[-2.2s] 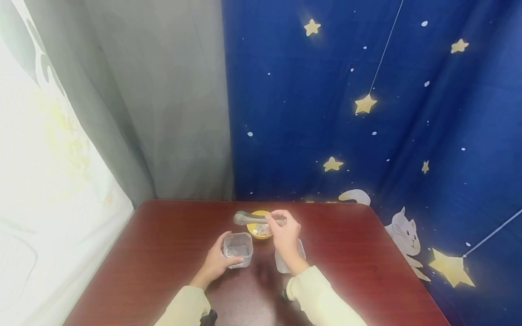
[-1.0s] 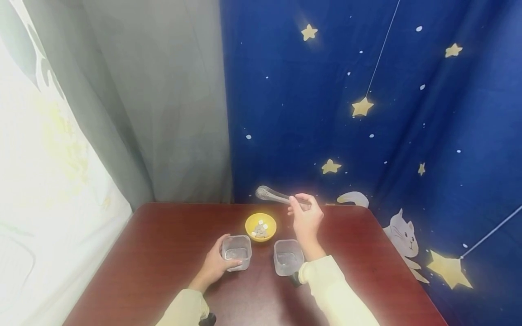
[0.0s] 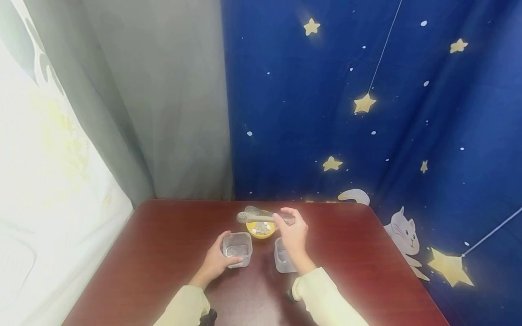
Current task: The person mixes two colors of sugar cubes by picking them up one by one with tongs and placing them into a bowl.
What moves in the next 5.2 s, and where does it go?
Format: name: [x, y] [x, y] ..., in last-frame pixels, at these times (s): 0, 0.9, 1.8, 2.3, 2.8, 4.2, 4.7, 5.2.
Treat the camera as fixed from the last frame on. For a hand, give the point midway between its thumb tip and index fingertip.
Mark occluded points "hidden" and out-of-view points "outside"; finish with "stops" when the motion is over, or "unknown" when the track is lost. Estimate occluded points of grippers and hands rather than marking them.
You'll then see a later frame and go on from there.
metal tongs: [263, 216] [248, 242] [247, 242] [247, 240] [248, 240] [253, 233] [257, 224] [264, 212]
right hand: [273, 214] [248, 234] [247, 235] [248, 233] [248, 234] [253, 227] [260, 220] [269, 209]

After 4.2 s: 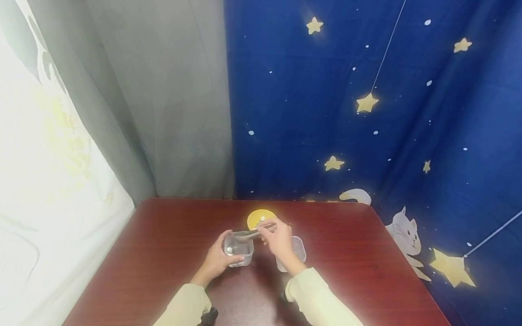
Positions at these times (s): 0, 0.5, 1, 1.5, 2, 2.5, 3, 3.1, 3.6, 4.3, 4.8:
metal tongs: [254, 233] [258, 223] [265, 211] [274, 198] [282, 192] [281, 194] [267, 212] [264, 216] [258, 230] [250, 240] [249, 241]
right hand: [254, 227] [262, 219] [271, 208] [282, 197] [289, 192] [289, 194] [275, 211] [272, 214] [260, 228] [248, 238] [246, 239]

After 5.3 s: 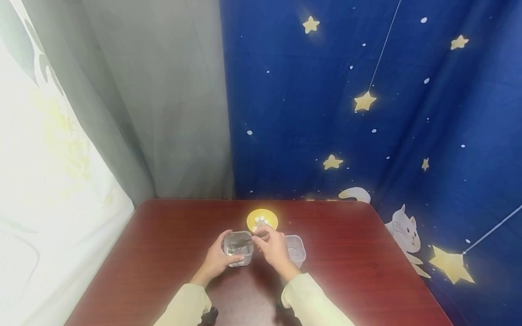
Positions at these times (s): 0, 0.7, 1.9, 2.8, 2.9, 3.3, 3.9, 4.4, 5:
metal tongs: [249, 240] [255, 233] [273, 209] [281, 201] [281, 203] [271, 214] [257, 231] [250, 240] [248, 242]
right hand: [249, 236] [257, 229] [279, 208] [288, 201] [288, 203] [277, 213] [262, 225] [252, 233] [250, 236]

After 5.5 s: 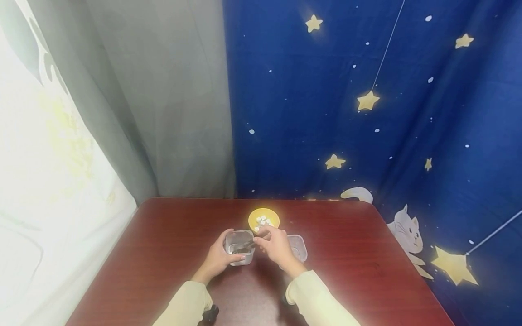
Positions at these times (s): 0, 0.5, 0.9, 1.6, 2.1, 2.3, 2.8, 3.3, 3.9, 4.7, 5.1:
metal tongs: [250, 242] [253, 238] [259, 230] [268, 210] [277, 197] [279, 192] [285, 189] [276, 202] [257, 229] [253, 237] [253, 238]
right hand: [250, 238] [255, 232] [260, 225] [273, 206] [285, 196] [287, 191] [292, 189] [284, 201] [261, 222] [251, 232] [251, 233]

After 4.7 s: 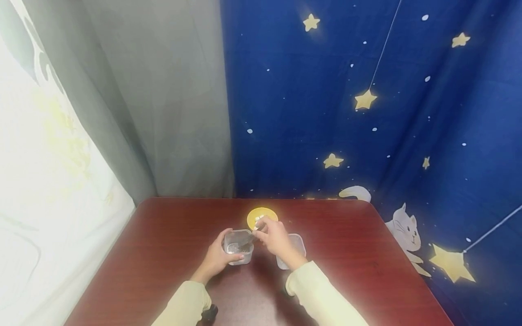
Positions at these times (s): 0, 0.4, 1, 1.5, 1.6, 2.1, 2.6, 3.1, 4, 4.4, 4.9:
metal tongs: [251, 237] [251, 238] [253, 238] [250, 238] [250, 238] [248, 241] [249, 241] [253, 234] [264, 214] [272, 205] [278, 202]
white sugar cube: hidden hidden [239, 250] [239, 247] [239, 247] [239, 245] hidden hidden hidden hidden [257, 195]
right hand: [250, 232] [249, 233] [253, 230] [250, 232] [250, 233] [247, 238] [248, 240] [252, 234] [267, 218] [276, 210] [282, 207]

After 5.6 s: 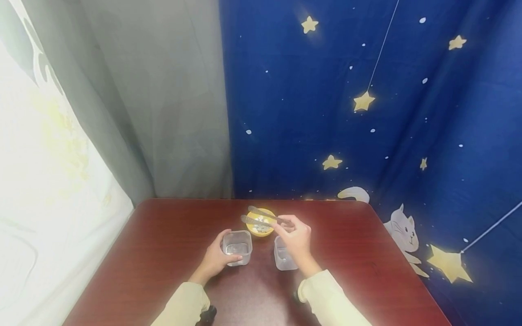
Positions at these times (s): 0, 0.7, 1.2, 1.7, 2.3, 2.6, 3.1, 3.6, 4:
metal tongs: [267, 218] [251, 237] [251, 239] [249, 241] [248, 241] [249, 241] [249, 242] [251, 240] [255, 232]
right hand: [270, 222] [253, 234] [252, 234] [250, 233] [246, 234] [247, 234] [246, 237] [249, 233] [255, 227]

